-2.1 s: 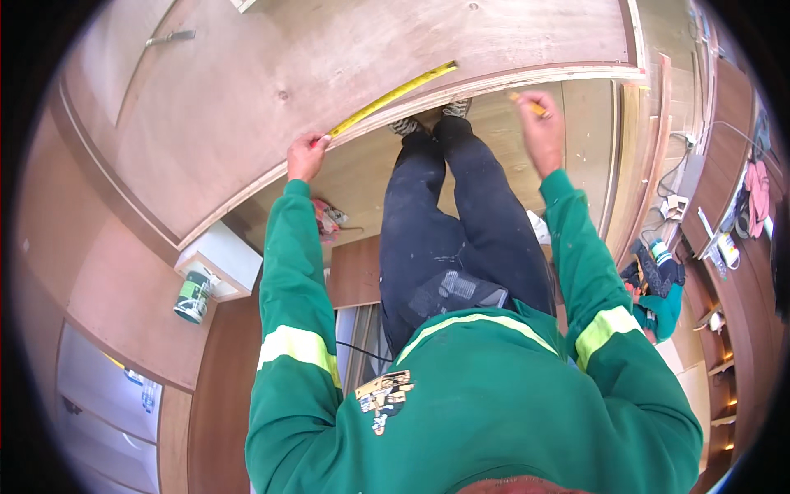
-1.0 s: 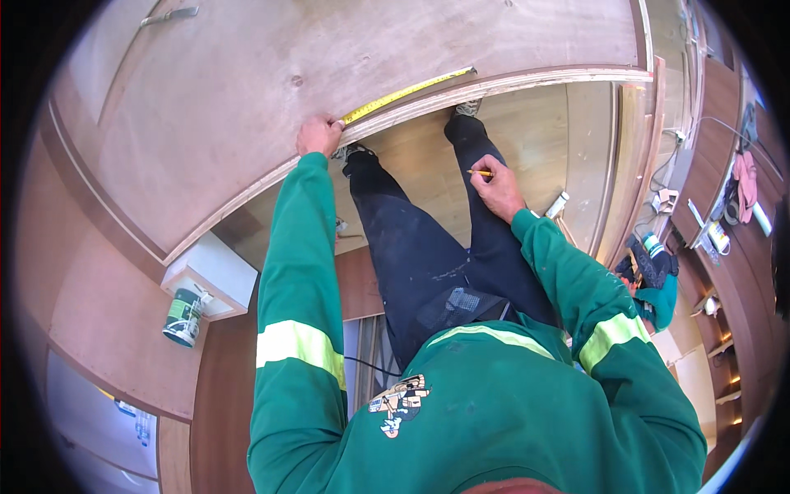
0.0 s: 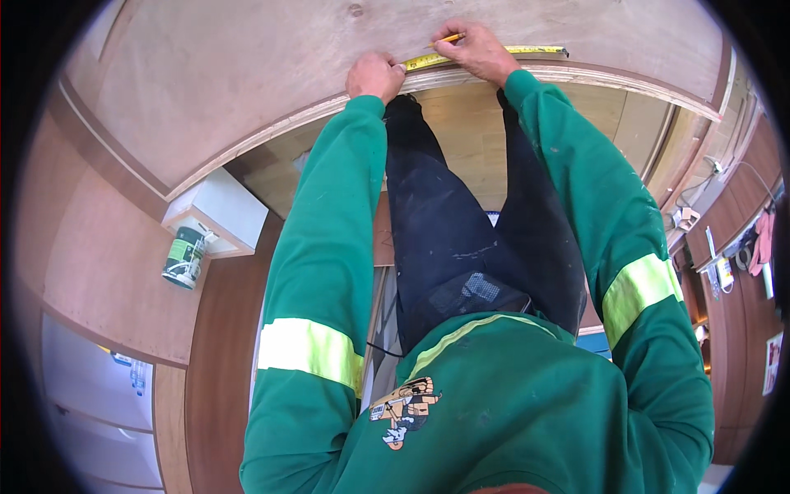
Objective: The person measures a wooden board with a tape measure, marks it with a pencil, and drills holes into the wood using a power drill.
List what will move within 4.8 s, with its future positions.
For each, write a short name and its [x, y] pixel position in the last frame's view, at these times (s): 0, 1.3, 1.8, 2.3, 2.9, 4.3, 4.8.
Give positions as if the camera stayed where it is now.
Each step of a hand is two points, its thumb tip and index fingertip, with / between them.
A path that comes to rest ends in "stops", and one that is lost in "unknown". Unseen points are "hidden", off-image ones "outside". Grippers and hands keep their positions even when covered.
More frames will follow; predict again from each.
red tape measure with yellow blade: [422, 61] [415, 64] [437, 60] [332, 78] [347, 68] [311, 88] [311, 88]
yellow pencil: [448, 40] [433, 49] [539, 106] [452, 170] [434, 175] [312, 76] [313, 77]
left hand: [402, 68]/[395, 68] [404, 68]/[394, 67] [371, 72]/[364, 72] [278, 106]/[275, 104] [289, 94]/[286, 91] [298, 95]/[298, 90] [300, 93]/[298, 90]
right hand: [435, 44]/[439, 41] [421, 51]/[424, 49] [523, 98]/[522, 96] [444, 171]/[443, 169] [425, 174]/[427, 172] [302, 83]/[309, 80] [305, 84]/[310, 80]

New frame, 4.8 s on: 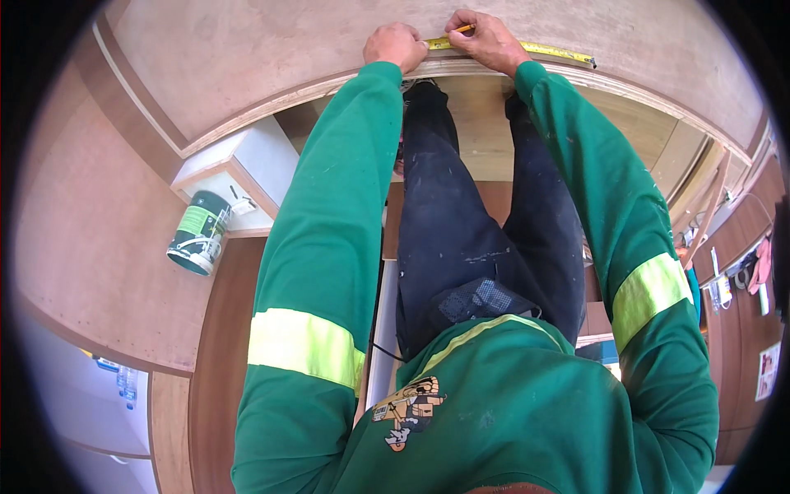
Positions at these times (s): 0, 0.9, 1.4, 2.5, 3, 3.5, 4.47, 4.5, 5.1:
red tape measure with yellow blade: [437, 43] [447, 56] [355, 59] [365, 53] [362, 56] [322, 68] [318, 69] [319, 70] [298, 79]
yellow pencil: [460, 30] [561, 112] [498, 159] [449, 178] [385, 75] [318, 51] [322, 57] [323, 56] [424, 30]
left hand: [425, 45]/[416, 41] [375, 63]/[369, 61] [291, 80]/[285, 78] [301, 75]/[297, 74] [306, 74]/[302, 74] [308, 72]/[305, 71] [308, 72]/[304, 70] [308, 72]/[304, 70] [244, 98]/[244, 96]
right hand: [450, 34]/[452, 33] [545, 101]/[543, 97] [491, 162]/[492, 157] [443, 180]/[446, 175] [370, 82]/[375, 75] [308, 59]/[316, 54] [313, 63]/[318, 59] [312, 62]/[317, 58] [408, 31]/[411, 28]

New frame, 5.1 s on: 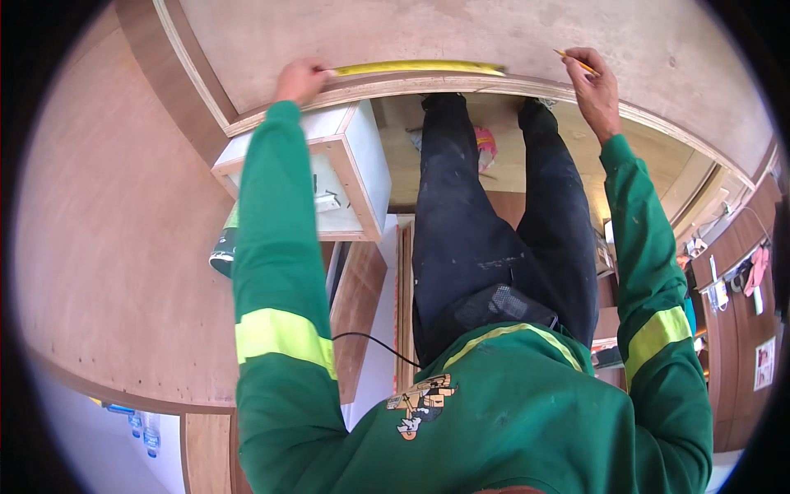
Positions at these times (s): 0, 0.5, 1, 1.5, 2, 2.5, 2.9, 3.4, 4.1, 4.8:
red tape measure with yellow blade: [401, 65] [355, 68] [360, 71] [340, 74] [317, 80] [319, 78] [318, 79] [317, 78] [320, 79] [326, 76]
yellow pencil: [579, 63] [549, 90] [536, 77] [366, 60] [321, 67] [322, 66] [322, 66] [321, 65] [323, 65] [323, 57]
left hand: [331, 73]/[326, 71] [291, 87]/[286, 86] [294, 86]/[289, 86] [300, 84]/[295, 84] [303, 82]/[301, 81] stops
right hand: [567, 59]/[563, 55] [539, 83]/[537, 81] [524, 72]/[522, 68] [357, 64]/[359, 58] [313, 74]/[315, 69] [312, 74]/[316, 70] [312, 74]/[315, 70] [313, 73]/[316, 69] [313, 73]/[316, 69] [313, 67]/[316, 62]

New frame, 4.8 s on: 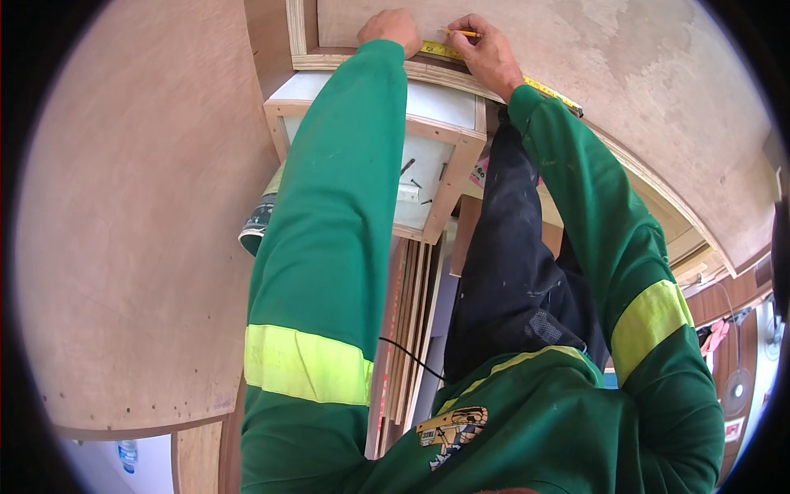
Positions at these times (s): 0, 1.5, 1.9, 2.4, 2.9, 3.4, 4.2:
red tape measure with yellow blade: [438, 49] [656, 340] [655, 278] [643, 242] [632, 215] [706, 355] [730, 241]
yellow pencil: [465, 33] hidden hidden [571, 295] [578, 306] [671, 361] [736, 218]
left hand: [406, 38]/[404, 34] [612, 267]/[599, 268] [651, 186]/[633, 187] [560, 121]/[534, 90] [632, 166]/[612, 144] [707, 320]/[699, 306] [742, 194]/[735, 201]
right hand: [451, 37]/[451, 32] [596, 252]/[597, 245] [595, 268]/[594, 263] [566, 270]/[563, 269] [573, 284]/[570, 282] [664, 339]/[658, 336] [648, 490]/[651, 490]

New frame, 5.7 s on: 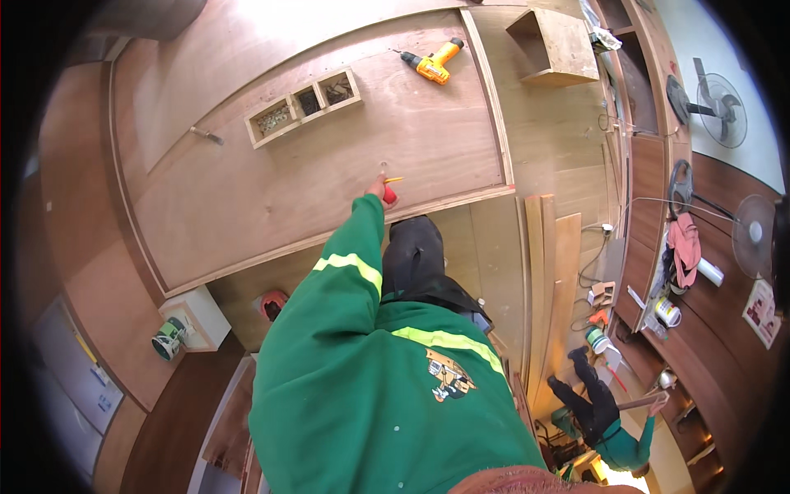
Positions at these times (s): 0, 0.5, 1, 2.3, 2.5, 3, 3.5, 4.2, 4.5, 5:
red tape measure with yellow blade: [389, 195] [403, 129] [384, 50] stops
yellow pencil: [393, 180] [400, 116] [379, 92] stops
left hand: [386, 167]/[390, 176] [386, 117]/[396, 125] [382, 180]/[383, 183] [432, 199]/[428, 198] [450, 173]/[444, 170] [407, 190]/[402, 193] [465, 218]/[461, 214] [476, 219]/[471, 217] [487, 181]/[482, 178] [456, 124]/[449, 123]
right hand: [486, 383]/[485, 380] [486, 401]/[481, 401] [474, 362]/[470, 362] [476, 323]/[473, 320] [479, 326]/[476, 322] [517, 310]/[513, 307] [569, 280]/[566, 280] [576, 263]/[573, 267] [602, 230]/[600, 234] [591, 102]/[589, 106]

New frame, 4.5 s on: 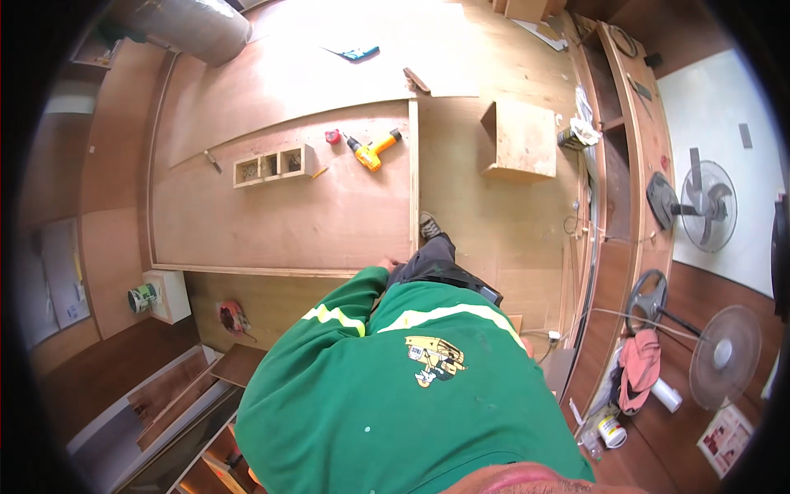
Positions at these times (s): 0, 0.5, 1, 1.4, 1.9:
left hand: [406, 265]/[406, 262] [364, 209]/[365, 207] [440, 329]/[445, 329] [431, 258]/[431, 259] [420, 266]/[421, 265]
right hand: [515, 331]/[511, 336] [512, 197]/[511, 201] [493, 138]/[494, 141] [395, 104]/[405, 114] outside

